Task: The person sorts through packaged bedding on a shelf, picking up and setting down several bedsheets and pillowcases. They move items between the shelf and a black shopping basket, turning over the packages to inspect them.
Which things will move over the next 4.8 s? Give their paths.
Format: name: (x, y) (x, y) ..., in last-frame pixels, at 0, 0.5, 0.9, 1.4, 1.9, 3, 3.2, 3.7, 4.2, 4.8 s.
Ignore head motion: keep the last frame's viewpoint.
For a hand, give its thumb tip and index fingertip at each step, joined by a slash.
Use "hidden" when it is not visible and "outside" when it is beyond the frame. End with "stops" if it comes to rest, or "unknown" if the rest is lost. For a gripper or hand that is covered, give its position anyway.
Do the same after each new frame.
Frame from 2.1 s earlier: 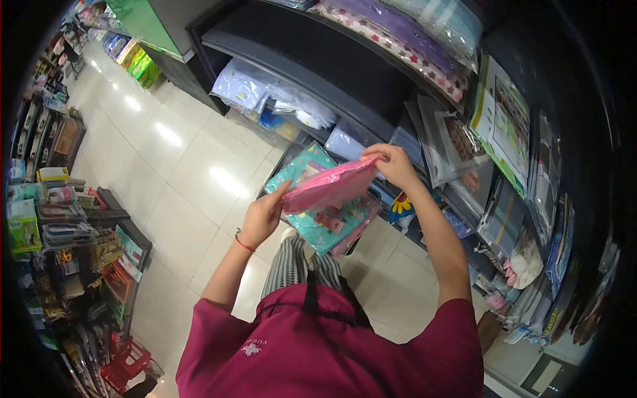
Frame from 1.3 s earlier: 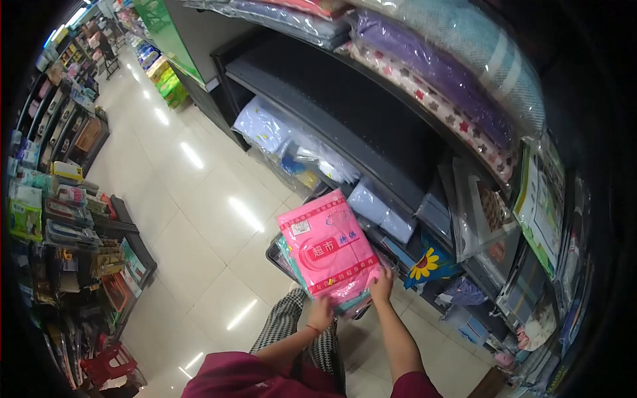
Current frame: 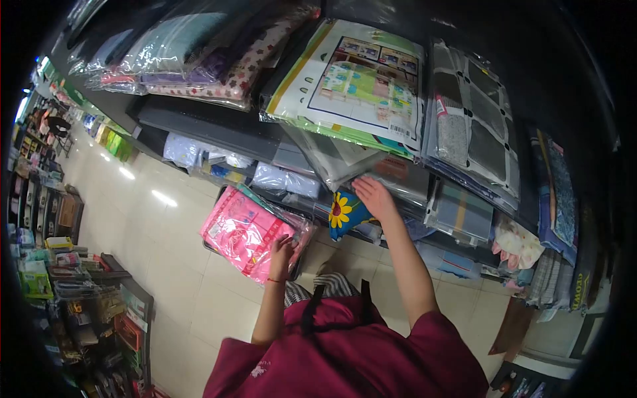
bedding package with yellow plaid picture: (336, 157) (337, 158) (360, 200) (296, 256) (199, 254) (237, 236) (243, 232) stops
gray checked bedding package: hidden hidden hidden (321, 138) (321, 138) (321, 138) (321, 138) (321, 138) (332, 154) (313, 237)
left hand: (287, 244)/(287, 235) (245, 276)/(245, 269) (262, 238)/(275, 236) (239, 275)/(247, 251) (156, 294)/(159, 269) (247, 288)/(237, 277) (239, 281)/(235, 272) (243, 245)/(245, 231) (290, 264)/(294, 253) (257, 269)/(240, 240)
right hand: (373, 179)/(362, 178) (371, 151)/(369, 152) (391, 231)/(393, 223) (345, 302)/(354, 272) (267, 295)/(275, 254) (273, 230)/(275, 214) (296, 237)/(303, 224) (353, 177)/(349, 178) (351, 160)/(352, 162) (369, 247)/(359, 235)

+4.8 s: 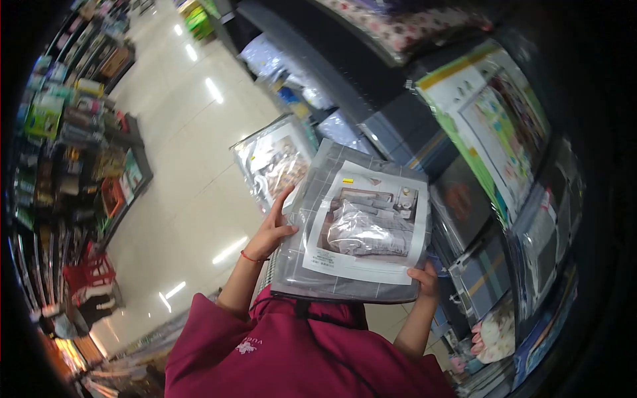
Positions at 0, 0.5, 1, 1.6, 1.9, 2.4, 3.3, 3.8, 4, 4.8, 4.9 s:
gray checked bedding package: (358, 224) (293, 186) (289, 174) (258, 144) stops
blue-gray bedsheet with cream edge and pink label: (408, 134) (408, 134) (408, 134) (408, 134) (408, 134) (409, 155) (345, 221) (226, 194) (215, 173) (197, 163) (193, 167)
left hand: (297, 230)/(293, 188) (245, 211)/(238, 191) (266, 208)/(251, 198) (271, 169)/(267, 153) (376, 143)/(372, 119) (382, 127)/(367, 120) (280, 286)/(285, 242) (195, 241)/(205, 227) (182, 226)/(182, 196) (186, 230)/(199, 223) (185, 233)/(198, 228)
right hand: (410, 272)/(406, 252) (334, 202)/(335, 185) (330, 186)/(335, 173) (425, 258)/(431, 247) (442, 231)/(440, 221) (436, 186)/(430, 191) (409, 227)/(406, 208) (310, 195)/(324, 173) (290, 191)/(312, 170) (273, 232)/(305, 195) (285, 260)/(305, 205)

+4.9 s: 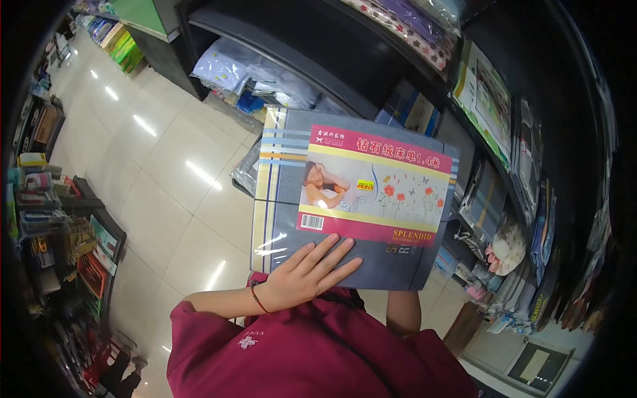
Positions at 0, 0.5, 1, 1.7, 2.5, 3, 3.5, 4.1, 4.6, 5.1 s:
blue-gray bedsheet with cream edge and pink label: (352, 199) (344, 195) (312, 182) (305, 183) stops
blue checked bedsheet with blue label: (410, 109) (410, 109) (410, 109) (410, 109) (410, 109) (410, 109) (408, 123) (342, 179) (372, 218) (328, 182)
left hand: (333, 271)/(354, 256) (292, 235)/(288, 199) (261, 179)/(251, 168) (270, 171)/(265, 160) (318, 208)/(314, 191) (334, 230)/(328, 213) (343, 220)/(339, 203) (300, 207)/(294, 186) (345, 253)/(341, 236) (280, 233)/(281, 227)
right hand: (436, 238)/(421, 196) (409, 239)/(397, 206) (355, 204)/(356, 195) (331, 202)/(337, 207) (428, 201)/(422, 198) (422, 157)/(413, 159) (419, 154)/(416, 154) (387, 236)/(381, 213) (418, 227)/(419, 223) (353, 217)/(356, 206)

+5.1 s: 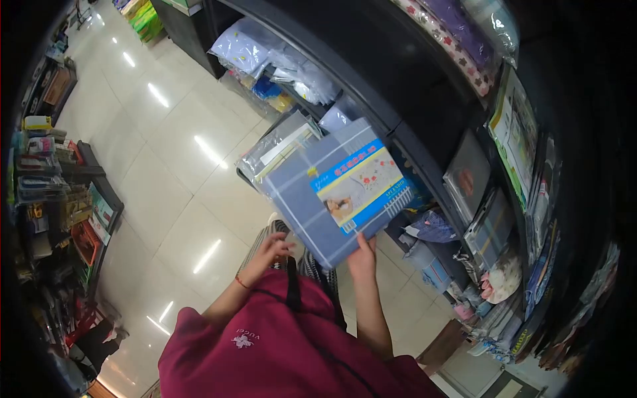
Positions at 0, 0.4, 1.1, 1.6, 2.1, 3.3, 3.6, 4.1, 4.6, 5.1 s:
blue checked bedsheet with blue label: (338, 193) (335, 178) (320, 203) (307, 201) (315, 188) (334, 191) stops
plain light gray bedsheet with pink label: (467, 179) (467, 179) (467, 179) (467, 179) (467, 179) (459, 192) (463, 193) (452, 229) (381, 211) (319, 208)
left hand: (280, 241)/(282, 233) (269, 228)/(266, 207) (268, 204)/(264, 197) (254, 203)/(247, 189) (272, 196)/(270, 176) (452, 178)/(442, 166) (467, 175)/(456, 171) (412, 218)/(415, 229) (327, 250)/(329, 234) (263, 197)/(270, 194)
right hand: (359, 234)/(364, 222) (346, 260)/(344, 233) (345, 262)/(347, 250) (320, 255)/(322, 248) (326, 242)/(330, 240) (467, 207)/(475, 203) (473, 207)/(480, 202) (482, 230)/(486, 218) (440, 212)/(432, 202) (399, 215)/(388, 201)

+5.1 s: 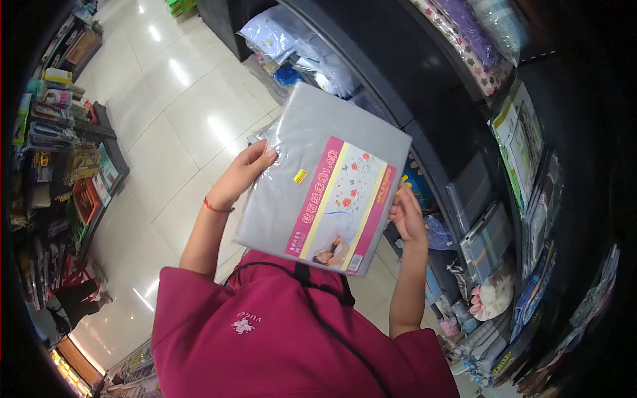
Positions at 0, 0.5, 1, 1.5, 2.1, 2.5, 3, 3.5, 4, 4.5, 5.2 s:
plain light gray bedsheet with pink label: (324, 179) (333, 193) (321, 164) (331, 159) (335, 167) (338, 173) (331, 173) stops
gray bedsheet with yellow and blue lines: (469, 192) (469, 192) (469, 192) (469, 192) (469, 192) (469, 192) (465, 197) (459, 196) (463, 203) (487, 214) (423, 205)
left hand: (275, 152)/(281, 154) (283, 192)/(293, 196) (281, 159)/(284, 159) (278, 162)/(274, 147) unknown
right hand: (400, 195)/(391, 183) (337, 233)/(334, 226) (345, 235)/(340, 225) (374, 260)/(370, 256) (416, 257)/(411, 254) (462, 222)/(474, 214) (459, 213)/(467, 204) (466, 206)/(475, 203) (473, 207)/(478, 205) (475, 233)/(487, 222) (447, 250)/(446, 237)

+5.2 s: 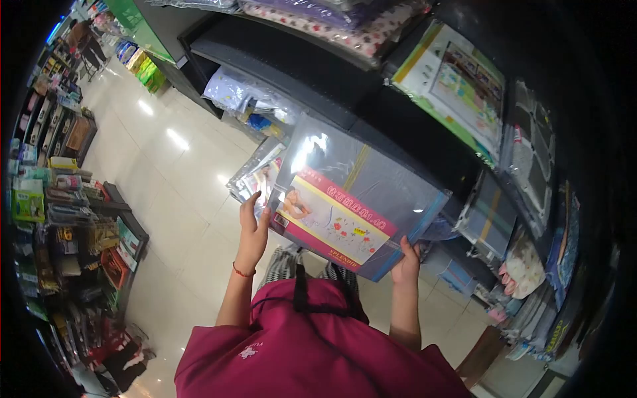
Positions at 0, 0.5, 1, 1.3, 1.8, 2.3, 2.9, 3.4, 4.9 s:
gray bedsheet with yellow and blue lines: (353, 196) (297, 200) (296, 198) (300, 199) (282, 197) (293, 195) stops
gray bedsheet with orange and teal stripes: (489, 214) (489, 214) (489, 214) (489, 214) (489, 214) (489, 214) (489, 214) (489, 214) (487, 240)
left hand: (267, 211)/(258, 195) (150, 326)/(169, 324) (149, 329)/(160, 336) (199, 194)/(205, 190) (229, 177)/(233, 181) (241, 175)/(245, 177) (302, 244)/(297, 249) (404, 289)/(395, 288) (462, 266)/(460, 251)
right hand: (404, 236)/(405, 223) (335, 232)/(335, 225) (344, 246)/(336, 232) (343, 244)/(336, 232) (318, 221)/(320, 218) (318, 216)/(327, 223) (350, 239)/(349, 243) (422, 248)/(414, 241) (494, 274)/(498, 267)

